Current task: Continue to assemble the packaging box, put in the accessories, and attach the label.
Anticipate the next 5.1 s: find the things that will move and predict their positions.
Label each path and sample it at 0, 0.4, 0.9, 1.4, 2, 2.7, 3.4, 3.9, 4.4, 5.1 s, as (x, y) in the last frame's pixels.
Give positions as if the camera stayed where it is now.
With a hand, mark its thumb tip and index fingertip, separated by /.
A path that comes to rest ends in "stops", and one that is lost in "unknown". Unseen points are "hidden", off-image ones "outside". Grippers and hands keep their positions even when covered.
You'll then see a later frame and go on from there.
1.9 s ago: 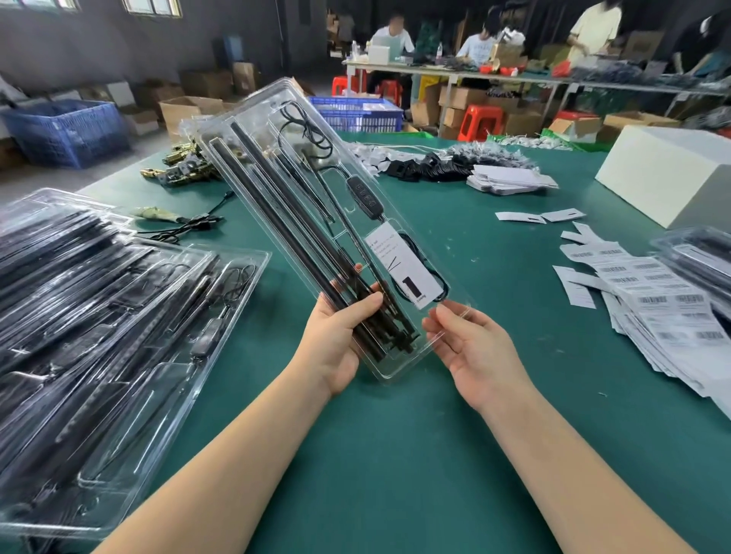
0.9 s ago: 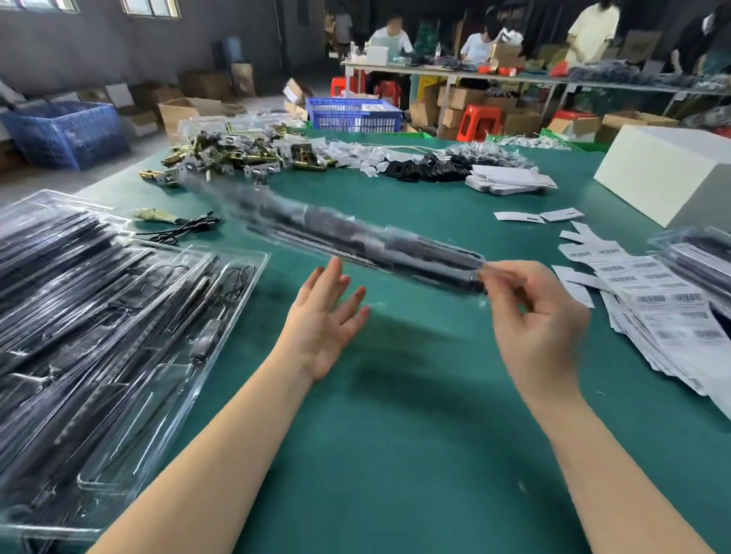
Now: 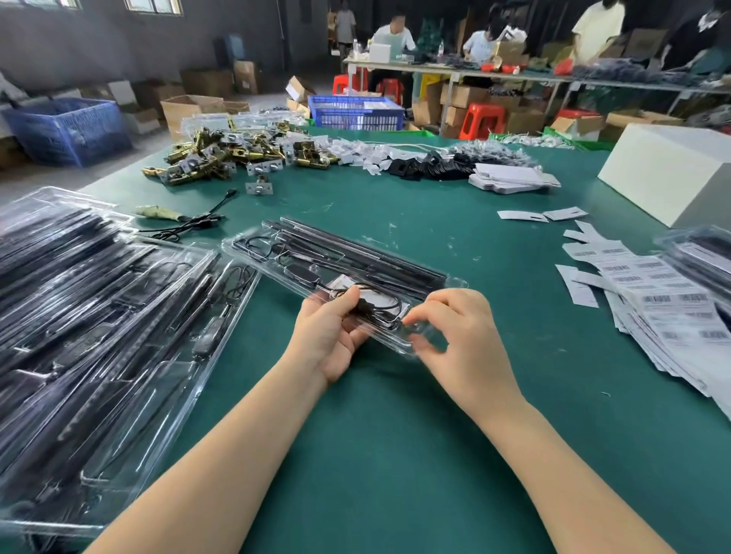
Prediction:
clear plastic clamshell pack with black light bars and cable: (345, 281) (360, 278) (355, 284) (367, 281) (329, 252) (335, 234) (337, 243) (344, 250) (344, 240) (365, 295)
left hand: (362, 292)/(354, 291) (346, 279)/(357, 278) (340, 271)/(351, 280) (366, 281)/(362, 281) (352, 277)/(340, 266) (374, 286)/(359, 263) (372, 287)/(357, 266) (365, 281)/(357, 266) (372, 282)/(367, 266) (362, 326)/(357, 299)
right hand: (416, 339)/(410, 325) (428, 311)/(423, 313) (426, 319)/(417, 320) (429, 307)/(423, 307) (438, 291)/(441, 290) (421, 312)/(426, 308) (420, 315)/(426, 304) (432, 308)/(424, 292) (433, 305)/(436, 292) (405, 379)/(404, 357)

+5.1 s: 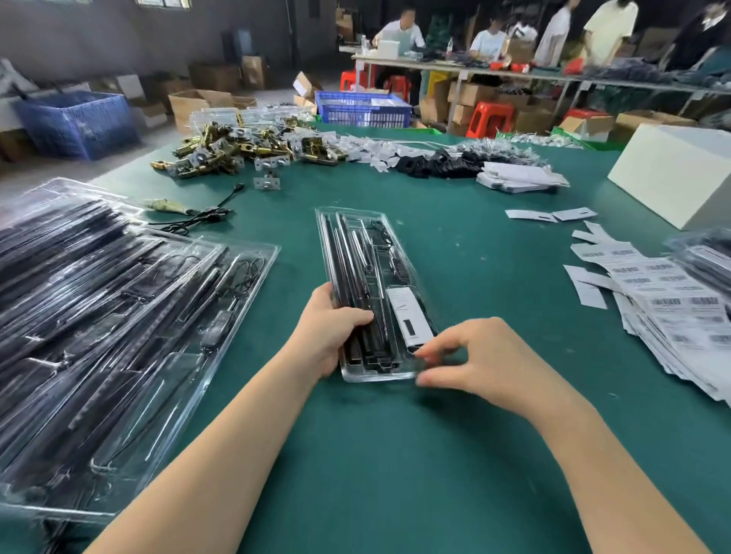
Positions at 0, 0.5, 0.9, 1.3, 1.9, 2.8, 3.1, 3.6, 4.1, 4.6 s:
clear plastic clamshell pack with black light bars and cable: (372, 291) (375, 292) (378, 295) (374, 295) (375, 296) (393, 275) (442, 176) (413, 295) (417, 305) (409, 308)
left hand: (369, 322)/(364, 296) (372, 316)/(355, 290) (446, 356)/(474, 303) (504, 382)/(499, 329) (502, 419)/(506, 322) (352, 282)/(343, 259) (349, 269)/(348, 255) (435, 354)/(441, 319) (425, 337)/(447, 340) (432, 332)/(452, 333)
right hand: (412, 376)/(411, 354) (431, 367)/(431, 335) (441, 352)/(448, 328) (517, 427)/(500, 384) (445, 348)/(458, 338) (467, 320)/(469, 322) (537, 205)/(530, 221) (547, 298)/(544, 313) (549, 313)/(549, 329) (548, 299)/(556, 321)

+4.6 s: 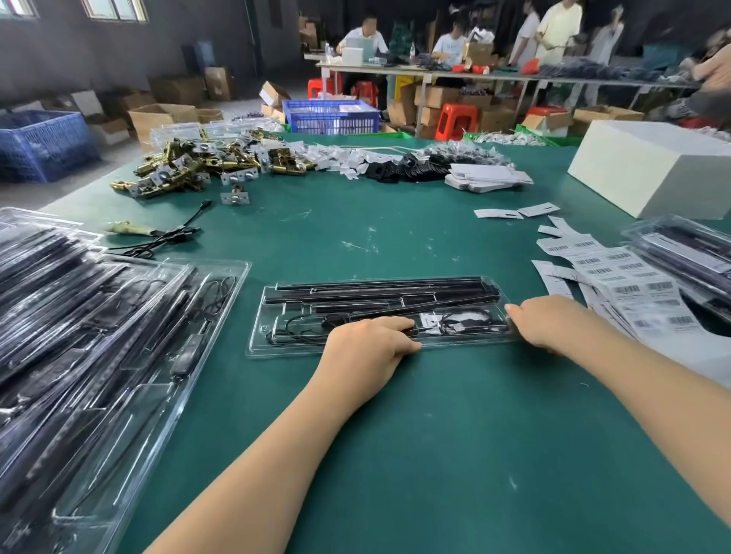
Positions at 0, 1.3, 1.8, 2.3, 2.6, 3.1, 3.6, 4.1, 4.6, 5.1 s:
clear plastic clamshell pack with black light bars and cable: (385, 315) (385, 316) (383, 312) (403, 282) (519, 118) (430, 286) (433, 287) (440, 284) (442, 277) (448, 293)
left hand: (408, 338)/(428, 337) (405, 340)/(430, 341) (402, 335)/(432, 335) (399, 331)/(422, 315) (395, 315)/(396, 272) (376, 326)/(391, 311) (387, 334)/(399, 309) (397, 333)/(404, 325) (398, 328)/(397, 319) (406, 338)/(422, 350)
right hand: (518, 296)/(528, 316) (510, 315)/(521, 320) (501, 307)/(512, 306) (523, 249)/(515, 254) (582, 85)/(567, 71) (389, 331)/(395, 330) (395, 341)/(408, 348) (404, 336)/(422, 309) (430, 326)/(459, 282) (467, 296)/(445, 331)

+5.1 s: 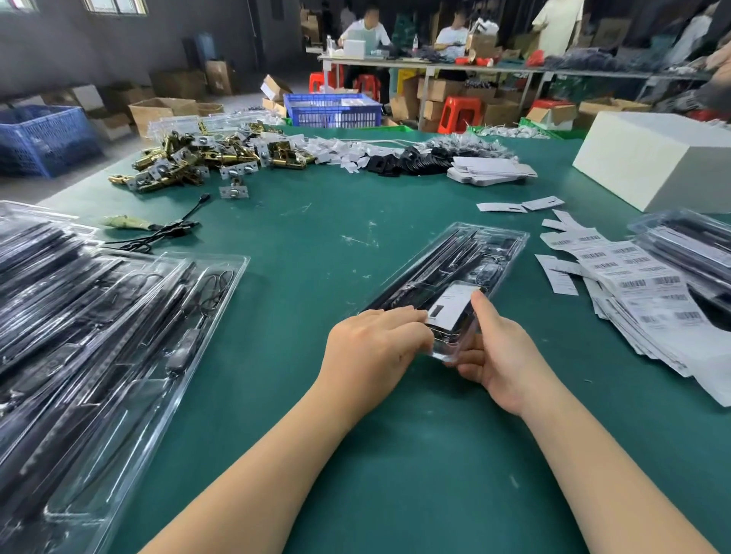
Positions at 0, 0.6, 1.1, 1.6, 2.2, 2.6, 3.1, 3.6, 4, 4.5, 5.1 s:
clear plastic clamshell pack with black light bars and cable: (448, 288) (452, 293) (445, 292) (447, 297) (444, 295) (449, 302) (445, 292) (444, 295) (445, 293) (440, 301) (439, 302)
left hand: (405, 334)/(421, 347) (410, 340)/(427, 357) (407, 337)/(429, 355) (415, 356)/(439, 367) (413, 351)/(435, 364) (420, 351)/(437, 371) (409, 346)/(428, 356) (415, 352)/(435, 361) (409, 348)/(431, 358) (442, 390)/(425, 375) (446, 393)/(422, 374)
right hand: (468, 291)/(446, 327) (461, 305)/(452, 328) (461, 305)/(446, 315) (471, 296)/(467, 319) (460, 302)/(463, 317) (454, 313)/(445, 325) (457, 310)/(444, 323) (454, 315)/(442, 324) (454, 306)/(440, 320) (484, 331)/(478, 338) (481, 324)/(476, 340)

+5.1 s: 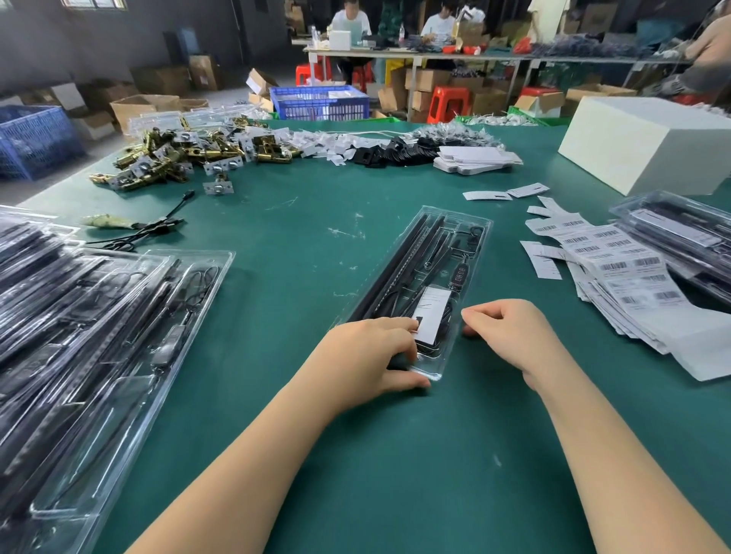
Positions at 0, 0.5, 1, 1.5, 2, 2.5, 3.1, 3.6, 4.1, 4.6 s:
clear plastic clamshell pack with black light bars and cable: (421, 289) (426, 275) (421, 267) (379, 224) (417, 296) (413, 292) (413, 294) (413, 294) (408, 295) (402, 293)
long white sheet of barcode stickers: (628, 272) (628, 272) (628, 272) (628, 272) (628, 272) (628, 272) (632, 275) (608, 289) (573, 271) (461, 254)
left hand: (431, 379)/(408, 361) (438, 347)/(418, 344) (385, 293)/(390, 299) (235, 239)/(256, 234) (293, 268)/(279, 239) (327, 297)/(321, 280) (329, 296)/(334, 290) (342, 303)/(351, 294) (368, 304)/(378, 291) (396, 300)/(390, 260)
right hand: (466, 310)/(460, 326) (442, 291)/(436, 309) (433, 346)/(430, 291) (522, 246)/(458, 195) (564, 323)/(508, 296) (509, 332)/(500, 284) (615, 292)/(687, 292) (634, 281)/(665, 269) (598, 228)/(601, 238) (400, 283)/(391, 283)

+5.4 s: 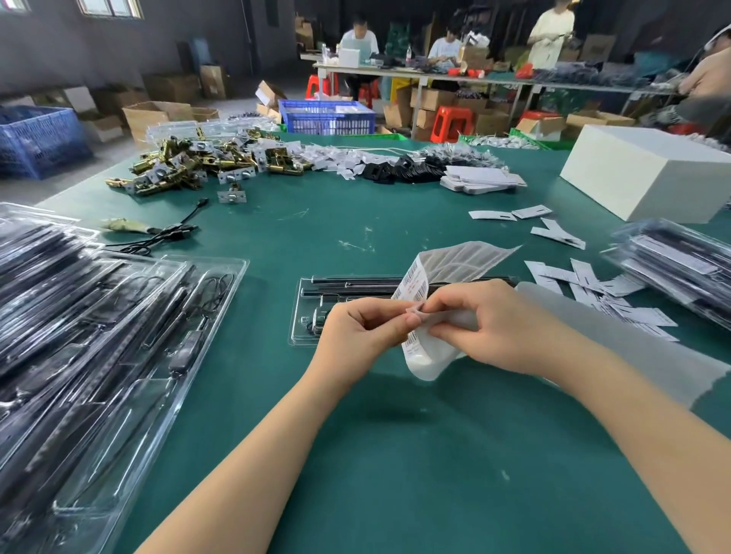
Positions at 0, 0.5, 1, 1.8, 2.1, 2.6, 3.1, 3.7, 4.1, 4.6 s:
long white sheet of barcode stickers: (491, 299) (568, 290) (603, 319) (619, 311) (611, 308) stops
small white barcode sticker: (416, 311) (341, 279) (345, 282) (353, 283) (366, 284) (362, 286) (394, 289) (359, 311) (358, 319) (359, 320)
left hand: (419, 320)/(427, 309) (331, 274)/(339, 281) (337, 274)/(341, 280) (353, 272)/(354, 282) (366, 288)/(360, 292) (362, 294)/(363, 296) (345, 306)/(352, 296) (347, 301)/(340, 311) (349, 310)/(340, 317) (331, 308)/(338, 297)
right hand: (428, 328)/(417, 322) (578, 267)/(577, 251) (615, 235)/(619, 270) (566, 279)/(581, 290) (390, 271)/(395, 291) (373, 287)/(370, 293) (414, 283)/(411, 293) (375, 292)/(376, 313) (370, 307)/(377, 320) (412, 310)/(417, 293)

